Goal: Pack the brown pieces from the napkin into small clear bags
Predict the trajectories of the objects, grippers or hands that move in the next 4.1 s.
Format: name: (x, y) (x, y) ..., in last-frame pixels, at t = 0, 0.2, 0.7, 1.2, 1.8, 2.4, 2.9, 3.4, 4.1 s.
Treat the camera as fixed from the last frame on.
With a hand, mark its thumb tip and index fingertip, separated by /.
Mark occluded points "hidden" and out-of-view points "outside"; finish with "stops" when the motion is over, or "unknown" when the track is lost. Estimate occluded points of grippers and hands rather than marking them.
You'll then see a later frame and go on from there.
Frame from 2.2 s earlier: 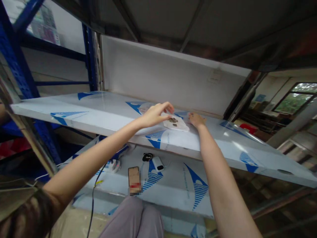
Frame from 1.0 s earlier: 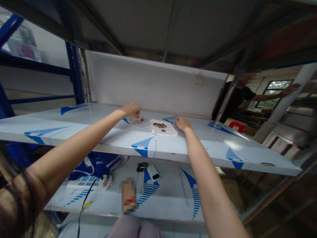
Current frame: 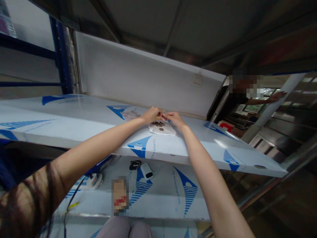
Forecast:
small clear zip bag: (162, 118) (163, 118) (163, 118) (165, 119) (163, 114) (160, 111) stops
left hand: (164, 120)/(159, 119) (165, 119)/(159, 118) (164, 114)/(160, 118) (161, 116)/(160, 119) (160, 112)/(162, 112) (158, 110)/(157, 110) (155, 111)/(153, 109) (156, 108)/(156, 107) (154, 105)/(155, 104)
right hand: (162, 114)/(162, 118) (162, 114)/(162, 118) (164, 115)/(162, 117) (164, 115)/(161, 117) (166, 110)/(163, 109) (167, 110)/(164, 108) (164, 115)/(163, 117) (164, 122)/(164, 122) (164, 122)/(164, 121)

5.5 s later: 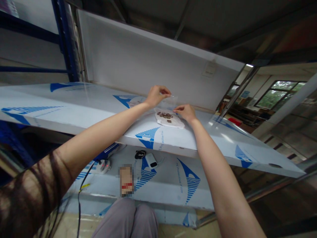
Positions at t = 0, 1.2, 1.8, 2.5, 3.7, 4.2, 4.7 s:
small clear zip bag: (170, 102) (171, 104) (172, 101) (173, 100) (186, 111) (186, 113) hidden
left hand: (170, 96)/(171, 94) (167, 103)/(166, 106) (169, 108)/(169, 109) (170, 109)/(169, 112) (139, 112)/(142, 108) (141, 106)/(141, 108) (144, 99)/(145, 99)
right hand: (174, 111)/(173, 111) (173, 105)/(174, 105) (172, 108)/(173, 110) (171, 109)/(172, 111) (187, 112)/(186, 115) (189, 108)/(186, 117) (186, 107)/(183, 114)

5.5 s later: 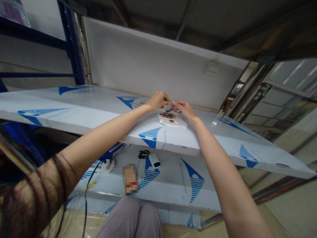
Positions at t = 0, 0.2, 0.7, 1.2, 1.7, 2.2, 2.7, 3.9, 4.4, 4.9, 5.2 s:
small clear zip bag: (169, 108) (172, 110) (173, 110) (174, 108) (175, 108) (175, 104) (168, 108) (172, 103) (172, 101) (172, 103) (172, 98)
left hand: (169, 104)/(168, 106) (170, 107)/(169, 109) (173, 108)/(169, 110) (169, 101)/(169, 105) (174, 104)/(171, 107) (169, 100)/(171, 104) (166, 102)/(165, 99) (168, 104)/(166, 104) (166, 109)/(165, 109) (165, 107)/(164, 108) (168, 108)/(167, 109)
right hand: (171, 103)/(169, 106) (170, 103)/(169, 107) (171, 104)/(170, 107) (176, 104)/(174, 107) (176, 104)/(172, 102) (176, 100)/(173, 98) (174, 105)/(174, 104) (174, 111)/(175, 109) (174, 109)/(176, 108) (175, 109)/(175, 106) (174, 108)/(175, 104)

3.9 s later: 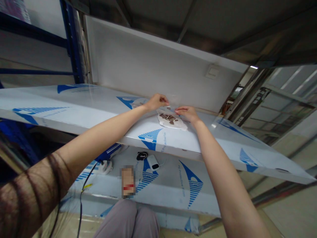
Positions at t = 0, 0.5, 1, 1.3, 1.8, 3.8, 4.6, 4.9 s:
small clear zip bag: (172, 104) (172, 102) (173, 104) (173, 99) (177, 102) (188, 115) hidden hidden
small clear zip bag: hidden hidden hidden hidden hidden (142, 103) (171, 110) (175, 109)
left hand: (169, 105)/(167, 105) (166, 110)/(165, 110) (165, 108)/(164, 109) (169, 109)/(168, 110) (171, 110)/(169, 113) (146, 99)/(149, 98) (169, 104)/(166, 107) (174, 107)/(171, 109)
right hand: (175, 112)/(175, 110) (175, 110)/(176, 109) (175, 110)/(176, 107) (175, 109)/(176, 106) (172, 111)/(173, 113) (193, 109)/(192, 113) (173, 101)/(171, 107) (172, 103)/(172, 106)

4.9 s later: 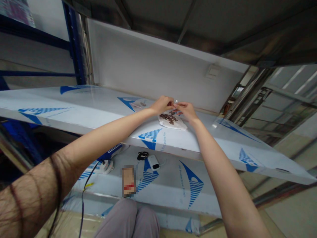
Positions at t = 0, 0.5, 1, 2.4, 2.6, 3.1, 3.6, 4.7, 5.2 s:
small clear zip bag: (175, 109) (176, 110) (178, 110) (175, 105) (178, 104) (179, 100) (177, 108) hidden (186, 115)
left hand: (174, 107)/(171, 109) (174, 104)/(172, 108) (176, 106)/(174, 106) (174, 98)/(172, 95) (172, 102)/(169, 94) (169, 108)/(168, 110) (173, 112)/(171, 115) unknown
right hand: (172, 104)/(172, 107) (173, 105)/(173, 107) (176, 106)/(173, 105) (175, 114)/(174, 114) (176, 112)/(174, 112) (175, 112)/(175, 111) (174, 114)/(174, 114) unknown

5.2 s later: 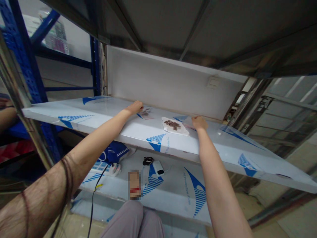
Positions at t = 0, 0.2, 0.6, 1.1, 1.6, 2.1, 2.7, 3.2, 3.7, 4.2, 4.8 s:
small clear zip bag: (146, 111) (146, 111) (146, 110) (147, 115) (150, 114) (176, 116) (177, 118) (178, 119) (179, 119) (175, 112) (177, 112)
left hand: (142, 110)/(141, 113) (141, 109)/(140, 112) (140, 109)/(139, 112) (143, 110)/(143, 112) (153, 111)/(150, 113) (177, 117)/(176, 119) (177, 116)/(174, 120) (175, 115)/(173, 117) (178, 114)/(175, 115) (172, 111)/(172, 111) (173, 112)/(172, 107)
right hand: (193, 118)/(194, 119) (193, 118)/(193, 119) (192, 119)/(192, 120) (191, 121)/(189, 122) (183, 118)/(181, 120) (174, 113)/(173, 117) (176, 116)/(173, 119) (178, 117)/(176, 120) (178, 116)/(175, 115) (181, 112)/(176, 110) (177, 121)/(177, 121)

